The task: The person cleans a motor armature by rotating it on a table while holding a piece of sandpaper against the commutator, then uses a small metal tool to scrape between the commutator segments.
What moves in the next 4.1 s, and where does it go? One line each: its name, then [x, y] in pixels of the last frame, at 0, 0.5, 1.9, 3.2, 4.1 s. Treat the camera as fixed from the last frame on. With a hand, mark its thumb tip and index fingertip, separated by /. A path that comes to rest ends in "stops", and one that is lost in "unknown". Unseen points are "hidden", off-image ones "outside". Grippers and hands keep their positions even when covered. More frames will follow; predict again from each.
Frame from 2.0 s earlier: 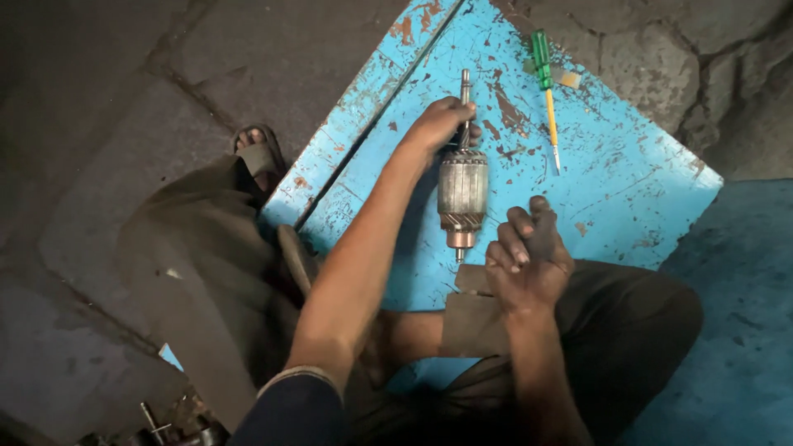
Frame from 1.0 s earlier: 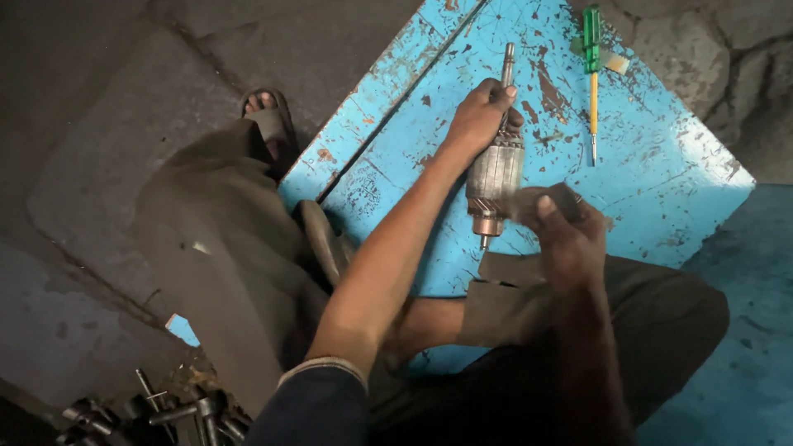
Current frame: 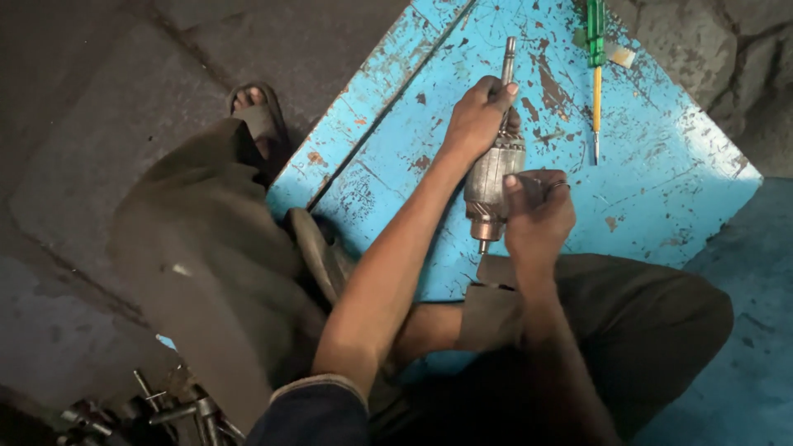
dark piece of sandpaper: [529, 190] [522, 193] [524, 159] [524, 190] [524, 194]
right hand: [509, 180]/[525, 181] [507, 180]/[518, 182] [506, 158]/[522, 167] [505, 171]/[516, 175] [504, 170]/[519, 180]

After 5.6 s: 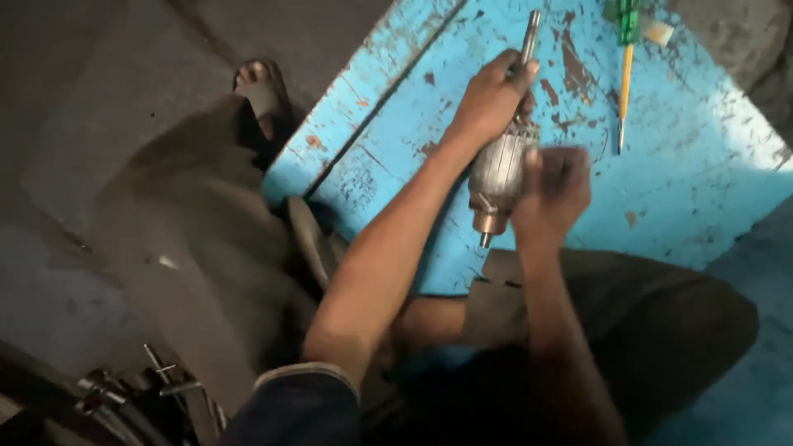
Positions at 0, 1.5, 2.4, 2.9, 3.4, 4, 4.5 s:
metal motor armature: [503, 168] [482, 164] [483, 163] [480, 162] [488, 155] [488, 153] [481, 154]
dark piece of sandpaper: [553, 168] [543, 166] [540, 149] [522, 171] [509, 185] [511, 174] [517, 149]
left hand: [537, 66]/[531, 76] [507, 21]/[513, 64] [523, 27]/[526, 71] [536, 21]/[534, 61] [547, 18]/[542, 57] stops
right hand: [531, 159]/[542, 169] [522, 167]/[534, 164] [509, 160]/[522, 160] [496, 159]/[522, 151] [498, 157]/[517, 153] [506, 158]/[525, 141] [503, 155]/[516, 143]

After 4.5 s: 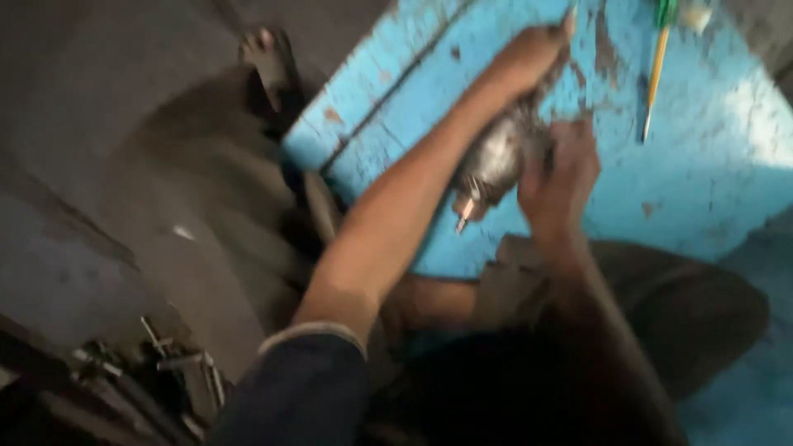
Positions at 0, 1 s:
metal motor armature: [499, 152] [514, 164]
dark piece of sandpaper: [541, 146] [566, 145]
left hand: [581, 12]/[564, 61] [600, 37]/[585, 80]
right hand: [527, 152]/[542, 140] [542, 159]/[561, 150]

